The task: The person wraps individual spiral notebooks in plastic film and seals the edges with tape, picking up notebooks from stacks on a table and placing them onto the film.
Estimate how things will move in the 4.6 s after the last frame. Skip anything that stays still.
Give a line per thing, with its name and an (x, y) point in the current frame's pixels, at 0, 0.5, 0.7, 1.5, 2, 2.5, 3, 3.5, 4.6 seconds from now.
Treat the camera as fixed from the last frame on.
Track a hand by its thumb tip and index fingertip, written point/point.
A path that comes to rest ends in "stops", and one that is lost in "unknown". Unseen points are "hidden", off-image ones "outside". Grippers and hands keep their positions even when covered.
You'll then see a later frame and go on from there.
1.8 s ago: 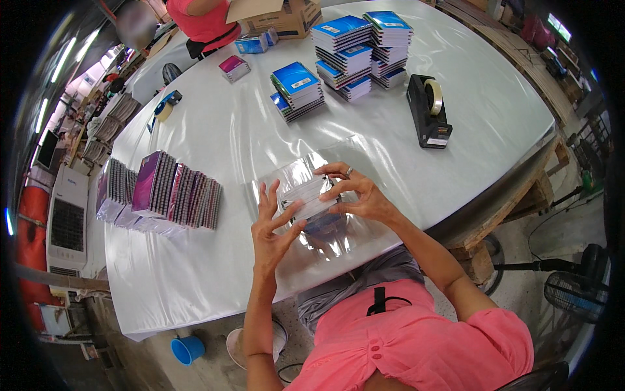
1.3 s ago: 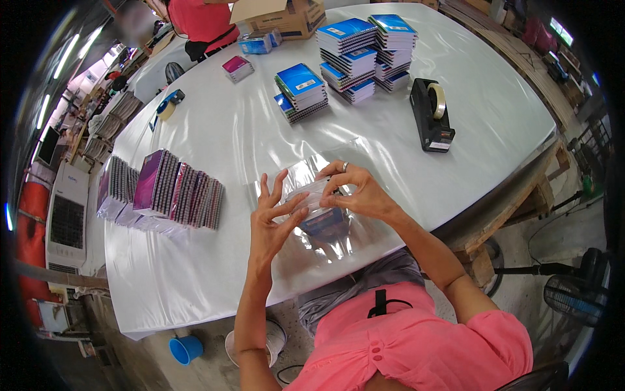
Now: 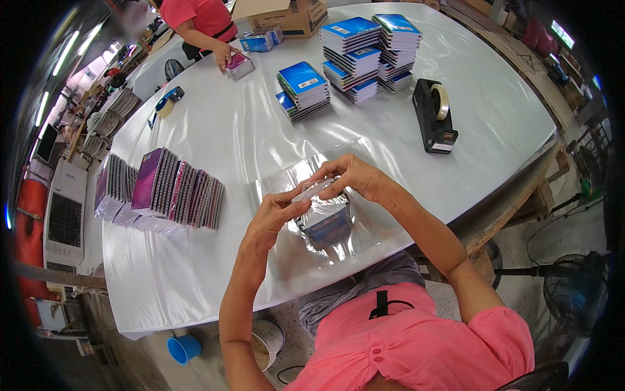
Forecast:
film-wrapped notebook bundle with purple cover: (322, 215) (324, 216) (325, 216) (326, 219) (330, 215) (333, 215) (327, 225) (329, 221) (263, 214)
strip of clear tape: hidden hidden hidden hidden hidden (442, 145) (333, 206) (332, 223) hidden
left hand: (309, 204)/(310, 191) (312, 205)/(312, 189) (313, 211)/(316, 191) (315, 232)/(321, 196) (312, 232)/(319, 199) (314, 231)/(323, 198) (316, 232)/(324, 201) (321, 231)/(325, 199) (262, 256)/(263, 197)
right hand: (324, 199)/(314, 186) (324, 200)/(316, 192) (323, 201)/(316, 194) (343, 222)/(326, 212) (446, 120)/(449, 125) (451, 144)/(450, 145) (340, 206)/(343, 215) (334, 225)/(337, 234) (350, 255)/(352, 254)

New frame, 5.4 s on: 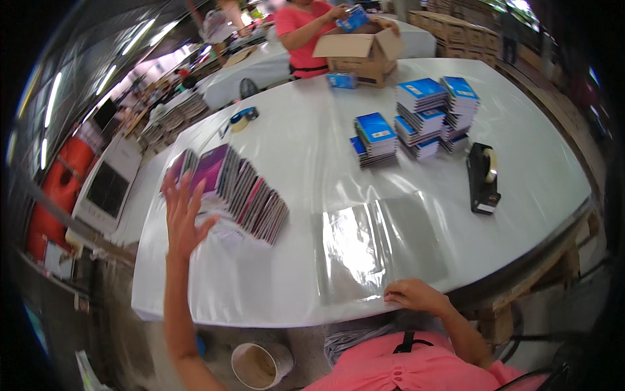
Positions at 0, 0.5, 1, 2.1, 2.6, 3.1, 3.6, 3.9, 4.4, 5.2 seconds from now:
stack of blue spiral notebooks: (376, 131) (376, 131) (376, 131) (360, 146) (373, 261) (382, 263) (379, 261) (379, 257) (373, 241) (374, 245)
left hand: (221, 215)/(205, 181) (272, 262)/(243, 258) (302, 261)/(279, 247) (294, 261)/(273, 249) (387, 285)/(350, 225) (392, 282)/(352, 231) (373, 284)/(357, 248) (372, 279)/(354, 245) (361, 237)/(351, 227) (358, 248)/(349, 239)
right hand: (388, 296)/(389, 293) (410, 254)/(411, 252) (392, 164)/(395, 169) (370, 148)/(384, 147) (384, 281)/(372, 243) (382, 289)/(388, 243) (384, 286)/(388, 243) (384, 280)/(389, 238) (369, 232)/(380, 232) (390, 246)/(393, 245)

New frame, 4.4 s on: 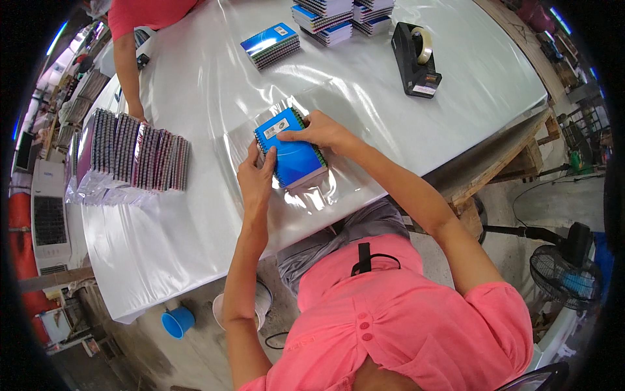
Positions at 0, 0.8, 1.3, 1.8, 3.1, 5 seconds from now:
clear plastic film sheet: (298, 154) (298, 154) (303, 150) (306, 149) (282, 154) (285, 154)
left hand: (274, 147)/(261, 140) (273, 162)/(264, 153) (251, 196)/(217, 174) (241, 205)/(199, 184) (275, 143)/(255, 132) (301, 163)/(258, 131)
right hand: (281, 139)/(297, 136) (310, 149)/(316, 148) (360, 143)/(374, 143) (370, 141)/(377, 133) (300, 174)/(297, 167) (311, 145)/(307, 138)

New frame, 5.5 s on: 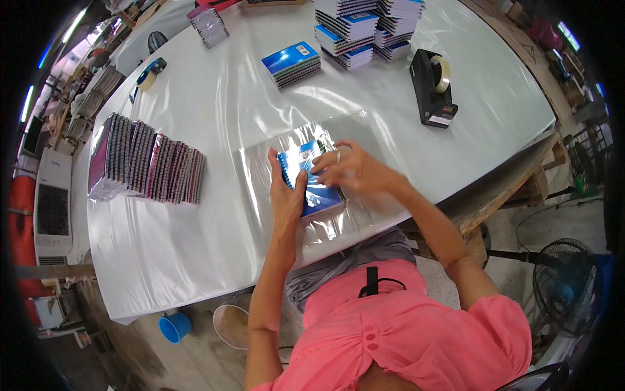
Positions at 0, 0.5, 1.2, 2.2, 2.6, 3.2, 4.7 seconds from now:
left hand: (304, 170)/(270, 150) (301, 175)/(269, 152) (301, 177)/(268, 151) (266, 235)/(245, 203) (309, 225)/(260, 187) (288, 182)/(248, 169) (293, 178)/(318, 167)
right hand: (328, 184)/(318, 171) (286, 135)/(295, 132) (324, 180)/(321, 171) (322, 199)/(316, 191) (293, 197)/(308, 198) (305, 190)/(312, 193) (330, 190)/(321, 182)

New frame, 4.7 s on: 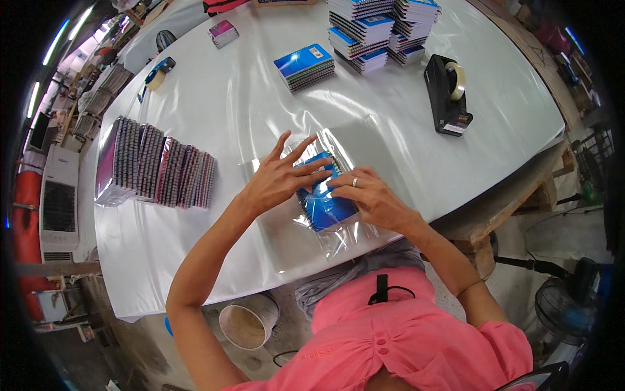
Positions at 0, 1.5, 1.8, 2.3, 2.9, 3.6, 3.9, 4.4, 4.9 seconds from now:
strip of clear tape: hidden hidden hidden (456, 101) (450, 127) (322, 177) (324, 174) hidden hidden
left hand: (305, 186)/(331, 175) (312, 183)/(331, 120) (307, 180)/(335, 118) unknown
right hand: (343, 199)/(334, 191) (367, 205)/(346, 199) (462, 94)/(464, 100) (456, 99)/(458, 103) (455, 130)/(460, 132) (323, 191)/(336, 176) (329, 194)/(347, 170) (325, 185)/(339, 171) (335, 212)/(341, 157)

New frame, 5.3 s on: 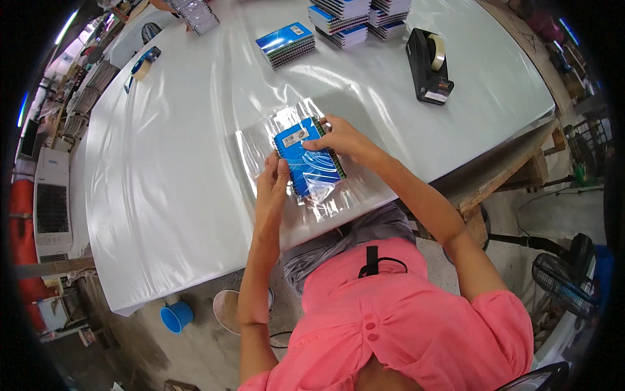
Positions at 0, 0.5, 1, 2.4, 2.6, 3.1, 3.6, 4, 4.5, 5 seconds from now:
left hand: (287, 158)/(282, 147) (312, 219)/(293, 201) (312, 220)/(296, 201) (300, 186)/(269, 155) (290, 189)/(258, 153) (302, 190)/(287, 156) (297, 179)/(295, 155) (301, 163)/(299, 142) (294, 152)/(303, 135) (293, 163)/(306, 142)
right hand: (303, 147)/(314, 125) (337, 224)/(327, 209) (325, 216)/(312, 195) (322, 183)/(322, 122) (337, 173)/(336, 113) (328, 188)/(318, 157) (321, 164)/(317, 156) (317, 155)/(315, 146) (314, 148)/(304, 131) (322, 158)/(304, 146)

